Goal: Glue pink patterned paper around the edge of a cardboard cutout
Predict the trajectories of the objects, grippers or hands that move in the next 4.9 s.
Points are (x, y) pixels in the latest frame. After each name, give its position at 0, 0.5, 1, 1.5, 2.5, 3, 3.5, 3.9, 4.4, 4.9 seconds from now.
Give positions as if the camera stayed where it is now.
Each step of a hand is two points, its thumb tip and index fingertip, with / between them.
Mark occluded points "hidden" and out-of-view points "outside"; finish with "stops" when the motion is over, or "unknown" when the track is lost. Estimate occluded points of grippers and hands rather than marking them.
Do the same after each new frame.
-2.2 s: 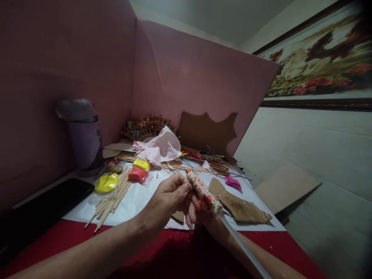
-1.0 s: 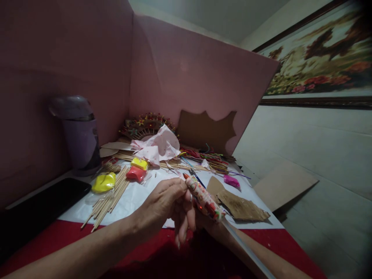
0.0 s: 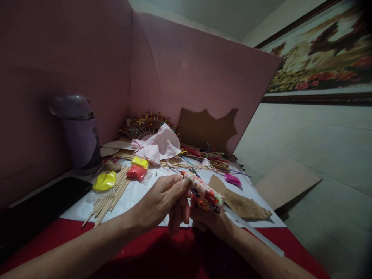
floral-patterned hot glue gun: (203, 194) (202, 192) (201, 192) (203, 191) (204, 183) (205, 180) (206, 177) (207, 179) (201, 188) (199, 187)
left hand: (190, 179)/(190, 197) (191, 178)/(189, 195) (188, 178)/(189, 195) (190, 173)/(190, 192) (190, 182)/(191, 196) (180, 165)/(181, 177) outside/(244, 278) (180, 169)/(180, 166) (190, 176)/(186, 177) (185, 177)/(182, 179)
right hand: (185, 209)/(195, 219) (185, 208)/(194, 217) (184, 207)/(193, 214) (185, 204)/(194, 214) (191, 203)/(199, 216) (194, 200)/(207, 218) (196, 195)/(207, 209) (194, 200)/(206, 216) (188, 211)/(201, 223) (188, 209)/(199, 225)

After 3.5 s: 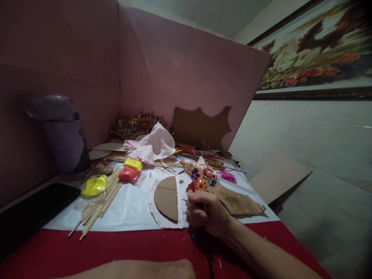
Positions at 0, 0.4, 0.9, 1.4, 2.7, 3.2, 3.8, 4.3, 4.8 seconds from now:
floral-patterned hot glue gun: (200, 176) (201, 179) (194, 188) (193, 187) (194, 180) (186, 183) (182, 184) (182, 183) (179, 181)
left hand: outside (172, 170)/(172, 167) (183, 177)/(179, 177) (177, 178)/(175, 180) (190, 189)/(184, 190) (178, 175)/(185, 186) (175, 176)/(180, 184) (177, 174)/(178, 184) (174, 173)/(179, 183)
right hand: (190, 195)/(201, 209) (187, 201)/(200, 216) (182, 212)/(196, 224) (181, 210)/(193, 226) (197, 182)/(185, 203) (180, 190)/(171, 198) (172, 194)/(167, 207) (175, 193)/(167, 202) (172, 189)/(164, 204)

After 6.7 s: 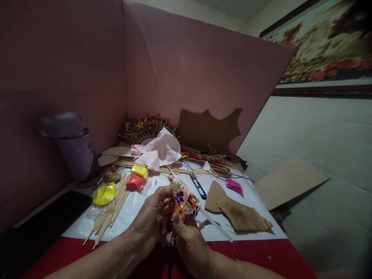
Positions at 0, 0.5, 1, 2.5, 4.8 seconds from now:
left hand: (174, 187)/(185, 196) (174, 186)/(185, 197) (171, 190)/(185, 195) (172, 192)/(183, 195) (165, 196)/(171, 196)
right hand: (174, 212)/(165, 224) (175, 213)/(167, 215) (175, 210)/(166, 222) (174, 211)/(165, 215) (178, 211)/(167, 225)

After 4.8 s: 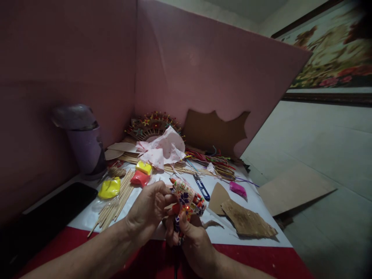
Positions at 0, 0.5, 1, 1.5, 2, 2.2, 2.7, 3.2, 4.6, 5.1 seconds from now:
floral-patterned hot glue gun: (187, 201) (187, 201) (189, 201) (192, 199) (195, 196) (195, 197) (193, 200) (193, 199) (199, 193) (201, 194)
left hand: (172, 193)/(178, 194) (173, 197)/(184, 197) (186, 191)/(186, 199) (186, 196)/(192, 194) (178, 188)/(182, 188) (177, 188)/(183, 188) (173, 191)/(182, 195) (178, 192)/(182, 195) unknown
right hand: (184, 210)/(171, 222) (182, 210)/(171, 218) (185, 211)/(173, 218) (188, 207)/(176, 213) (191, 206)/(181, 208) (192, 205)/(176, 212) (185, 208)/(176, 230) (189, 209)/(181, 216) (192, 202)/(184, 204) (196, 202)/(186, 204)

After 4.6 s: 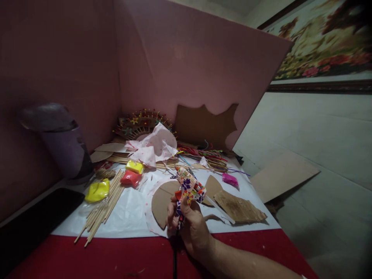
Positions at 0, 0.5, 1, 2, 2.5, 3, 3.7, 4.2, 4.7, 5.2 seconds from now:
right hand: (181, 196)/(175, 199) (185, 196)/(176, 200) (187, 198)/(179, 200) (179, 203)/(170, 223) (179, 202)/(173, 228) (180, 202)/(173, 228) (179, 204)/(171, 226) (182, 202)/(174, 204) (182, 200)/(176, 220) (180, 202)/(173, 209)

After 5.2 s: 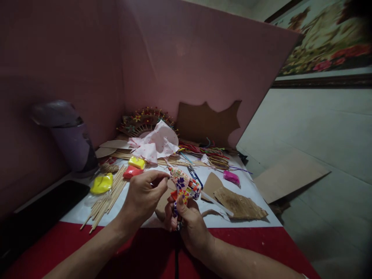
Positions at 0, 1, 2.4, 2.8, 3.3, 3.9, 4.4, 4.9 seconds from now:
floral-patterned hot glue gun: (184, 187) (187, 183) (189, 190) (190, 193) (190, 191) (189, 189) stops
left hand: (167, 179)/(172, 180) (203, 243)/(204, 251) (170, 181)/(168, 194) (173, 182)/(169, 194) (172, 186)/(171, 192) (175, 183)/(169, 188) (174, 182)/(167, 190) (171, 182)/(167, 188)
right hand: (177, 195)/(171, 202) (182, 193)/(173, 198) (181, 201)/(170, 204) (181, 204)/(170, 205) (183, 203)/(171, 206) (181, 201)/(170, 204) stops

